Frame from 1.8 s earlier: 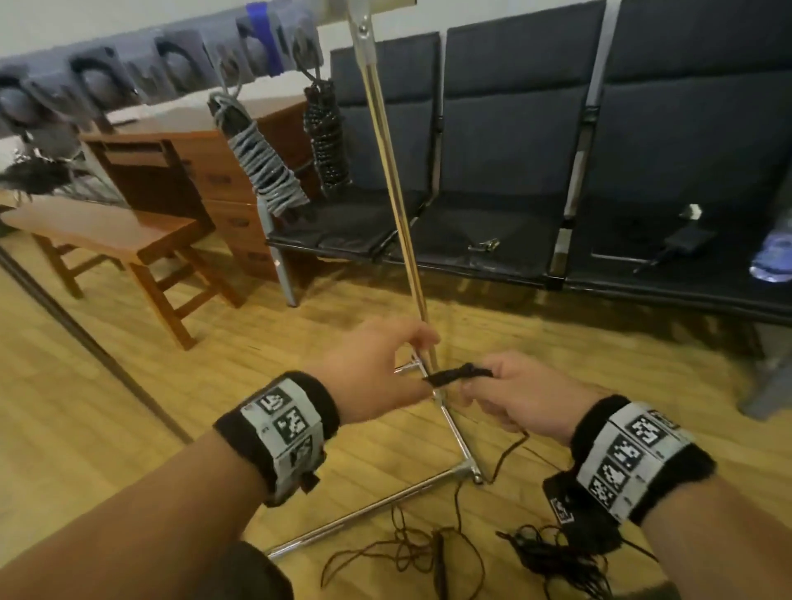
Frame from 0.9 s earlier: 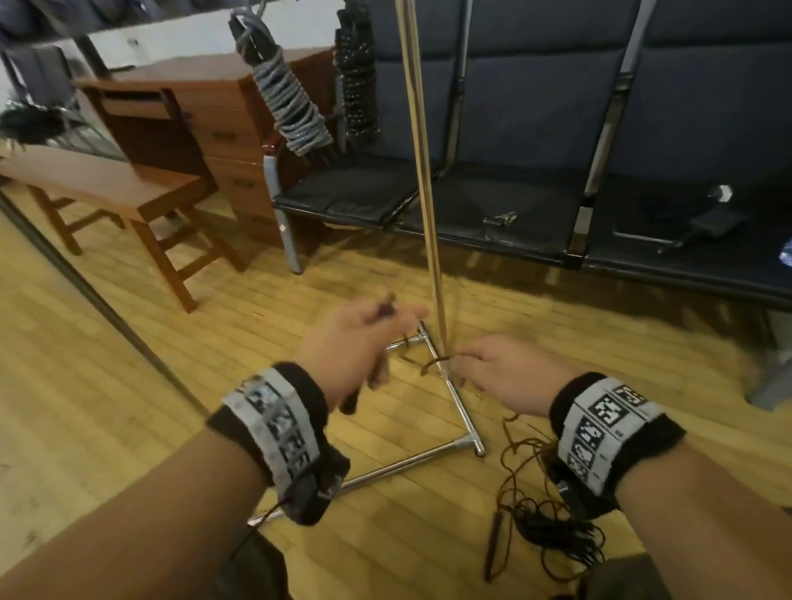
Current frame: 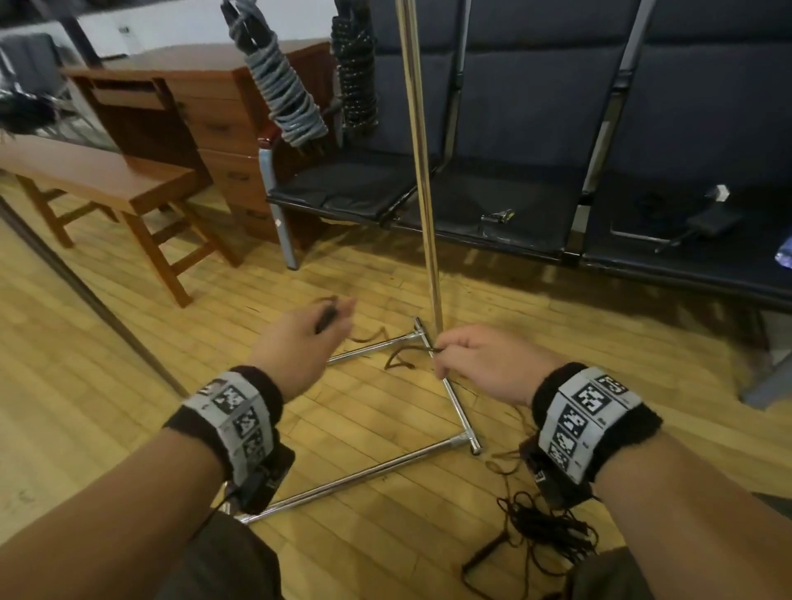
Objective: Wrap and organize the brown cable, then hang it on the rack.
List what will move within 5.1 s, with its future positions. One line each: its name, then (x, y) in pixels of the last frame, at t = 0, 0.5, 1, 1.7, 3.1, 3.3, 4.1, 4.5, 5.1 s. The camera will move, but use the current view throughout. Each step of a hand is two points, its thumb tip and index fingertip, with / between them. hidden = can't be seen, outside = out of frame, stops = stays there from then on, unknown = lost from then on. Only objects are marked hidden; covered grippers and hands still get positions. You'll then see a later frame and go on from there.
brown cable with black handles: (415, 350) (430, 322) (404, 360) (403, 316) (416, 376) (413, 400) (406, 405) (419, 353) (452, 385)
left hand: (348, 315)/(354, 303) (351, 285)/(354, 307) (327, 289)/(325, 268) (286, 271)/(292, 284) (333, 273)/(335, 299) (364, 312)/(365, 316) (343, 297)/(349, 309) (387, 324)/(384, 300) (428, 312)/(428, 325)
right hand: (436, 355)/(436, 379) (465, 339)/(477, 363) (442, 332)/(445, 365) (493, 338)/(508, 365) (491, 338)/(509, 365) (484, 338)/(495, 357) (490, 339)/(505, 364) (493, 341)/(502, 368) (474, 325)/(483, 354)

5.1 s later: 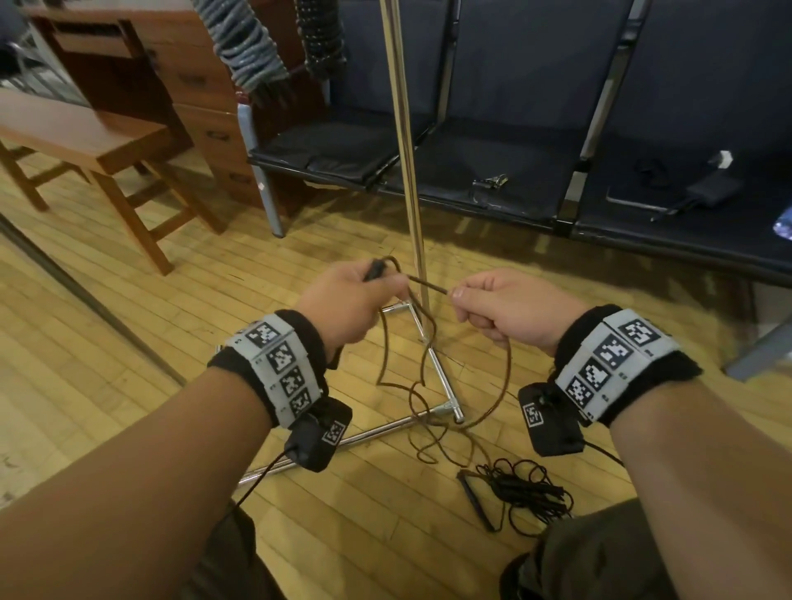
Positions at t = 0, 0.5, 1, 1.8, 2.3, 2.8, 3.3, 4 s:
brown cable with black handles: (424, 355) (344, 376) (404, 367) (356, 362) (381, 362) (410, 381) (361, 378) (409, 375)
left hand: (401, 278)/(402, 292) (309, 259)/(315, 266) (419, 336)/(436, 308) (329, 259)/(335, 271) (387, 290)/(382, 236) (440, 323)/(444, 326) (333, 290)/(332, 294) (372, 259)/(371, 275)
right hand: (450, 292)/(458, 323) (458, 299)/(473, 332) (447, 296)/(459, 331) (460, 298)/(472, 323) (453, 300)/(460, 332) (442, 305)/(448, 334) (473, 301)/(489, 327) (470, 299)/(487, 328)

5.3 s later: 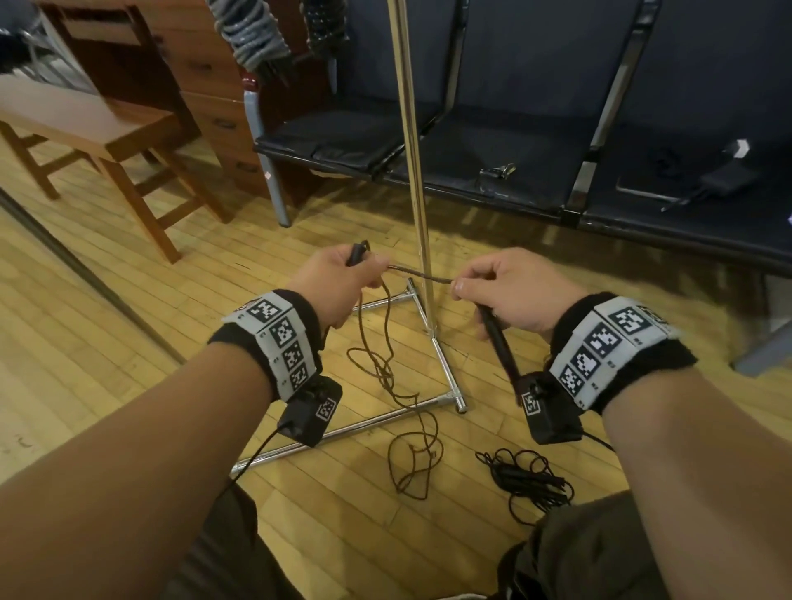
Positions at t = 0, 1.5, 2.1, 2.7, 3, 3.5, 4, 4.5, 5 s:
brown cable with black handles: (387, 361) (470, 373) (441, 342) (435, 324) (431, 315) (437, 332) (440, 329) (457, 329) (452, 361)
left hand: (383, 254)/(383, 268) (431, 285)/(429, 295) (402, 213)/(411, 214) (381, 242)/(384, 239) (406, 317)/(389, 307) (419, 349)/(412, 338) (412, 341)/(404, 336) (412, 281)/(414, 291) (397, 354)/(398, 345)
right hand: (452, 282)/(450, 294) (428, 268)/(433, 306) (418, 286)/(406, 303) (438, 259)/(429, 275) (430, 286)/(428, 305) (424, 316)/(416, 320) (431, 299)/(424, 308) (431, 280)/(420, 297) (431, 314)/(428, 315)

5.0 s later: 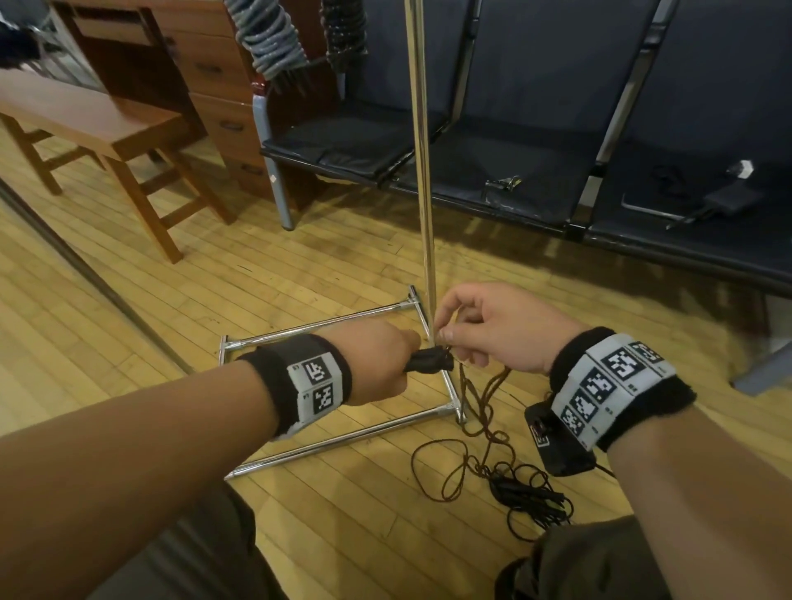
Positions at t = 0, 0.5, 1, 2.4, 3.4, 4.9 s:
brown cable with black handles: (460, 377) (432, 319) (452, 380) (446, 378) (420, 336) (424, 356)
left hand: (403, 367)/(405, 359) (418, 291)/(414, 292) (406, 357)/(414, 354) (455, 402)/(393, 401) (458, 287)/(425, 365) (400, 357)/(404, 348)
right hand: (440, 329)/(437, 330) (417, 315)/(401, 309) (431, 325)/(432, 336) (440, 363)/(439, 359) (423, 364)/(389, 302) (420, 361)/(427, 376)

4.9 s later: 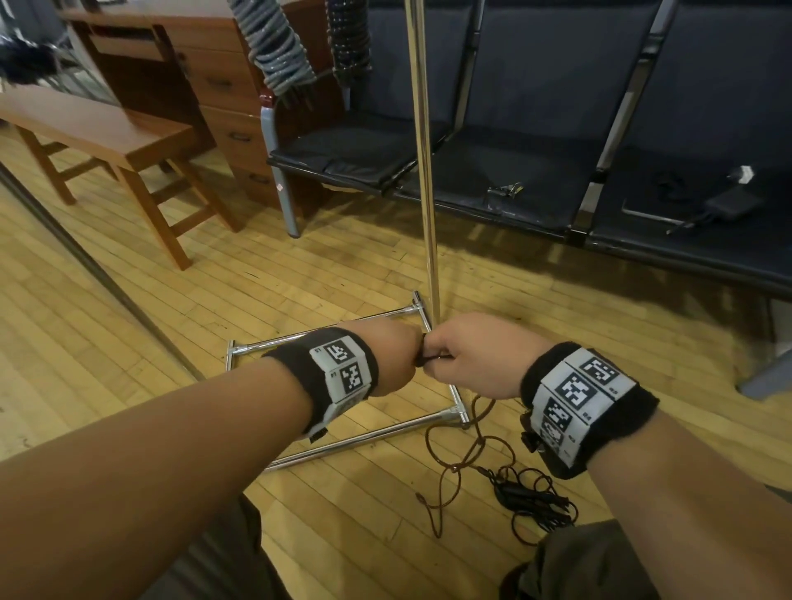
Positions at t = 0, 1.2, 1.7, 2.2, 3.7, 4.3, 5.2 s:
brown cable with black handles: (427, 356) (425, 341) (448, 378) (402, 298) (449, 402) (416, 290) (437, 383)
left hand: (404, 357)/(408, 350) (391, 359)/(391, 360) (428, 391)/(420, 386) (384, 332)/(378, 336) (423, 399)/(415, 397) (390, 334)/(386, 337) (404, 382)/(398, 383)
right hand: (422, 360)/(430, 375) (415, 369)/(422, 379) (437, 339)/(436, 343) (411, 364)/(409, 372) (438, 351)/(447, 354) (419, 331)/(422, 363) (408, 354)/(422, 362)

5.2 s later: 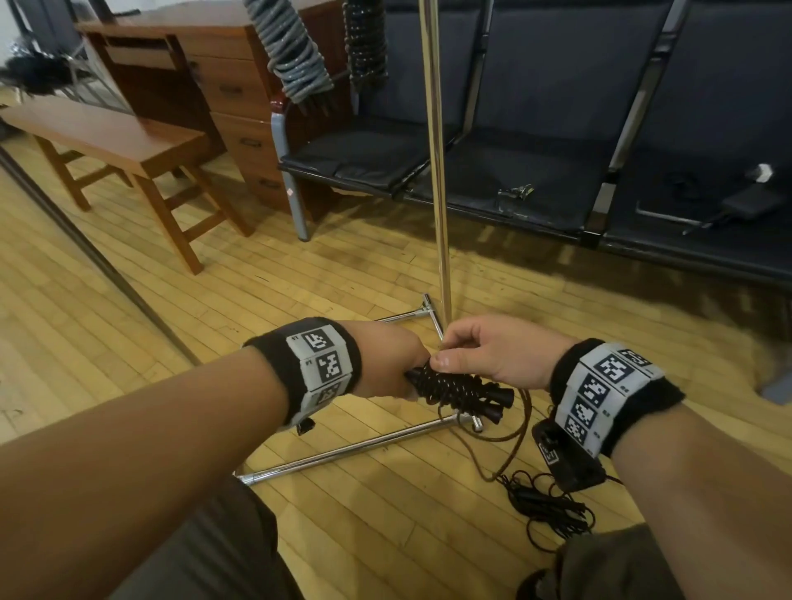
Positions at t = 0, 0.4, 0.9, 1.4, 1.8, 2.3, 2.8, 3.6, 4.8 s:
brown cable with black handles: (455, 388) (452, 379) (452, 309) (426, 276) (446, 293) (443, 357) (437, 359) (429, 309) (451, 378)
left hand: (421, 387)/(415, 388) (410, 343)/(430, 334) (476, 353)/(462, 286) (443, 291)/(442, 279) (461, 318)/(458, 316) (428, 367)/(421, 357) (416, 357)/(428, 331) (423, 326)/(415, 328) (436, 396)/(426, 356)
right hand: (427, 359)/(439, 367) (420, 346)/(425, 365) (446, 282)/(444, 309) (455, 287)/(453, 321) (448, 331)/(450, 347) (451, 333)/(450, 339) (436, 332)/(446, 355) (434, 313)/(437, 317) (443, 329)/(451, 345)

